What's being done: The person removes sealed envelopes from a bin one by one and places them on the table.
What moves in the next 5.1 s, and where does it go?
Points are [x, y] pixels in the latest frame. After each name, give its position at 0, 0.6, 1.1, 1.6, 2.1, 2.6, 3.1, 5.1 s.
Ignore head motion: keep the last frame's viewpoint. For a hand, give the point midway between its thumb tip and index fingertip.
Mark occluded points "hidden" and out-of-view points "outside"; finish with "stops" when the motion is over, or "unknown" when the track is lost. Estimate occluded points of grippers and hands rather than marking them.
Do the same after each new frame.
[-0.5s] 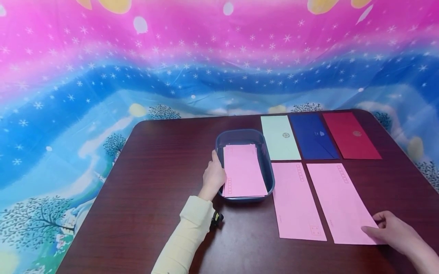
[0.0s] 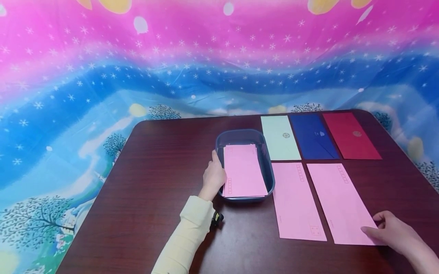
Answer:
pink envelope: [244, 170] [244, 170] [244, 170] [244, 170] [245, 170] [246, 174] [265, 175] hidden

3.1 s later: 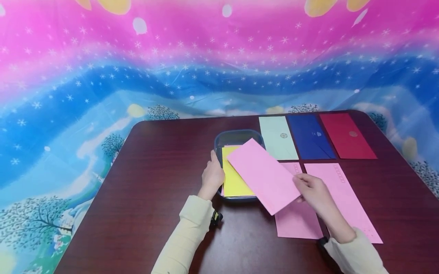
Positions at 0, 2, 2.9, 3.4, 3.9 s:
pink envelope: [263, 175] hidden hidden hidden [385, 202]

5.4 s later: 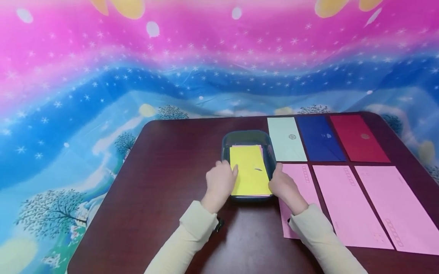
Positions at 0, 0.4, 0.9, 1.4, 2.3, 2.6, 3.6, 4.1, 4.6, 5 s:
yellow envelope: [250, 170] [248, 170] [244, 168] [240, 158] [206, 139] [208, 139] [210, 139] stops
left hand: [232, 168] [239, 191] [234, 184] [226, 172] [195, 148] [196, 149] [204, 156] [205, 156] [202, 152] [224, 152]

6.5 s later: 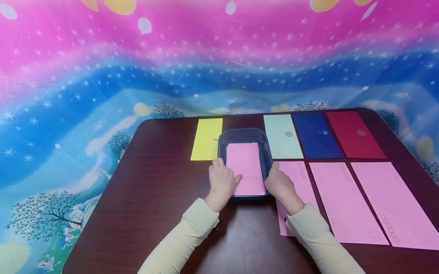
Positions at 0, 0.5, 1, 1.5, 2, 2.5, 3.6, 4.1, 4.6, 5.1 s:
pink envelope: [244, 168] [246, 165] [243, 162] [226, 160] [193, 171] [201, 195] stops
left hand: [234, 179] [233, 171] [228, 166] [208, 165] [175, 179] [186, 199] [183, 203] [195, 189] [233, 179] [233, 184]

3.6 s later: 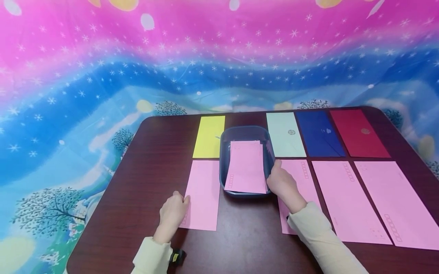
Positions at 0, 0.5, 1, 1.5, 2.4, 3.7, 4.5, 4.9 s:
pink envelope: [246, 166] [246, 166] [246, 167] [246, 167] [244, 164] [181, 140] [181, 143] [182, 139]
left hand: [186, 201] [197, 186] [235, 177] [235, 182] [229, 172] [166, 149] [172, 157] [172, 156]

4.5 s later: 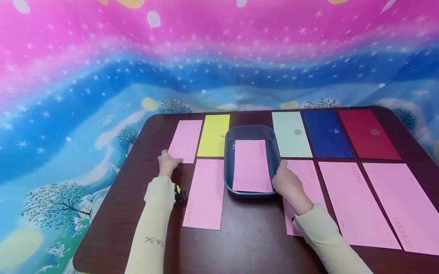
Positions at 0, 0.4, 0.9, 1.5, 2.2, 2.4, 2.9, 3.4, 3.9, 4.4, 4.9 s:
pink envelope: [252, 165] [252, 165] [252, 165] [252, 165] [252, 165] [252, 165] [252, 165] [252, 164] [253, 163] [250, 159] [240, 150]
left hand: [176, 155] [176, 154] [177, 151] [177, 150] [241, 163] [243, 170] [240, 178] [241, 175] [243, 171] [240, 164] [225, 159]

